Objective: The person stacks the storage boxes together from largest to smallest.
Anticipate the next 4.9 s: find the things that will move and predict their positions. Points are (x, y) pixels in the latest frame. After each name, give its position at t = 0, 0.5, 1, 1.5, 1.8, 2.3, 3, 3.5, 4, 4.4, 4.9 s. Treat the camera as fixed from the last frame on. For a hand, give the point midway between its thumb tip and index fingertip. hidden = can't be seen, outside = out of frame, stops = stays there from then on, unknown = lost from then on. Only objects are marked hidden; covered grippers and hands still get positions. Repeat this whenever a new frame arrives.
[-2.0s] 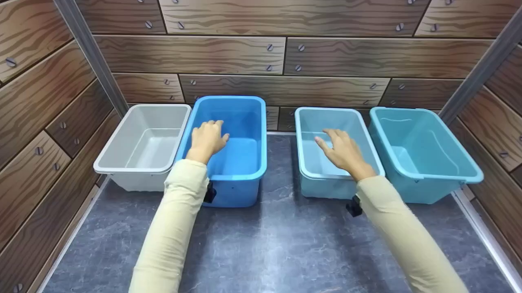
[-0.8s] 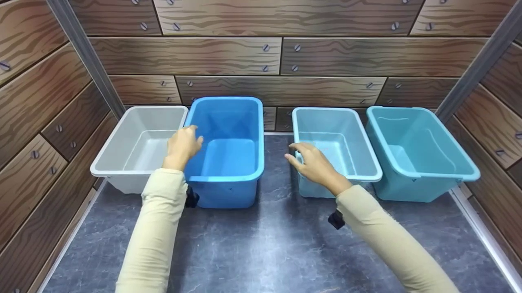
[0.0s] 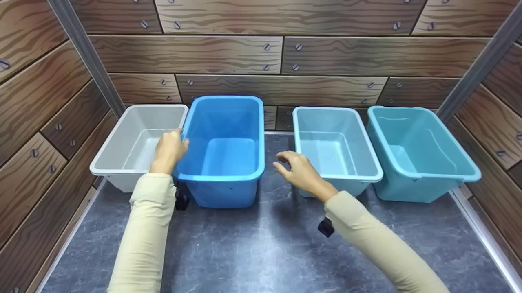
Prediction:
left hand: (195, 138) (192, 143) (192, 144) (191, 144) (191, 144) (191, 144) (193, 144) (195, 144) (197, 145) (199, 147) (203, 147)
right hand: (281, 164) (274, 167) (271, 168) (268, 170) (266, 169) (266, 170) (267, 171) (269, 173) (271, 173) (274, 173) (278, 174)

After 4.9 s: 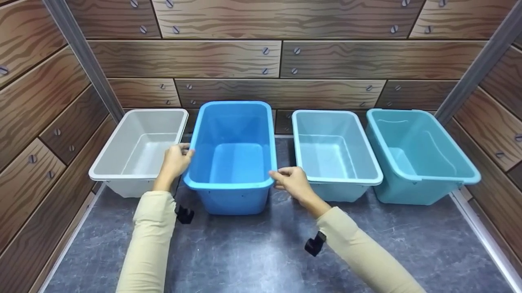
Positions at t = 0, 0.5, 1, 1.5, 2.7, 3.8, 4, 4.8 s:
large bright blue plastic box: (232, 155) (237, 156) (240, 156) (240, 156) (249, 159) (250, 160) (251, 160) (254, 163)
left hand: (202, 152) (205, 152) (208, 153) (208, 153) (217, 157) (218, 156) (219, 156) (221, 160)
right hand: (278, 178) (283, 179) (286, 175) (287, 166) (299, 168) (299, 163) (299, 164) (303, 167)

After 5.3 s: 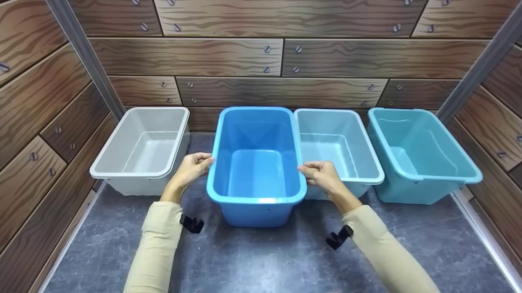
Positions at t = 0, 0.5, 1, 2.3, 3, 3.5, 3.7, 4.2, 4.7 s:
large bright blue plastic box: (257, 164) (257, 166) (258, 170) (259, 171) (259, 172) (260, 173) stops
left hand: (223, 162) (224, 164) (225, 167) (224, 170) stops
right hand: (307, 169) (309, 172) (310, 176) (311, 179) (310, 179) (312, 181) (312, 183) (313, 181) (314, 178)

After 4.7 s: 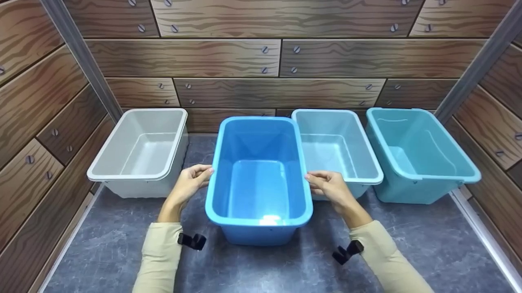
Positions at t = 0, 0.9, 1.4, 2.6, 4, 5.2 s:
left hand: (223, 173) (224, 179) (223, 181) (221, 180) (215, 170) (230, 162)
right hand: (313, 178) (314, 184) (314, 187) (317, 186) (361, 186) (382, 184)

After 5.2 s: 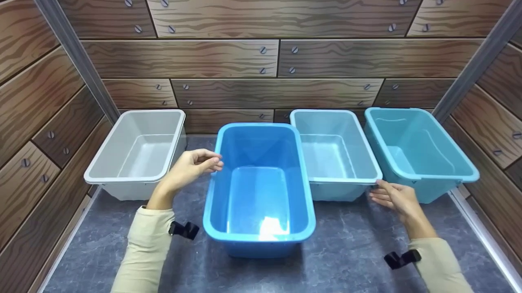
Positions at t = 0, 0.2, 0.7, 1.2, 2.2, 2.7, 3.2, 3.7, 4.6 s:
left hand: (229, 164) (231, 163) (235, 162) (239, 155) (256, 153) (264, 157) (269, 161) (272, 161) (285, 162)
right hand: (381, 184) (380, 183) (378, 182) (379, 182) (379, 182) (379, 182) (384, 181) (387, 181) (395, 179)

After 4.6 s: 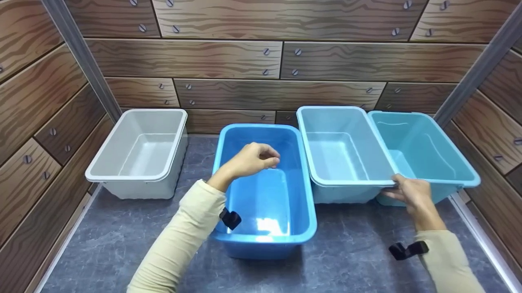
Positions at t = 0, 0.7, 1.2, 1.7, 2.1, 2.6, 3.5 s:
left hand: (286, 164) (296, 165) (305, 164) (313, 160) (314, 156) (319, 157) (322, 158)

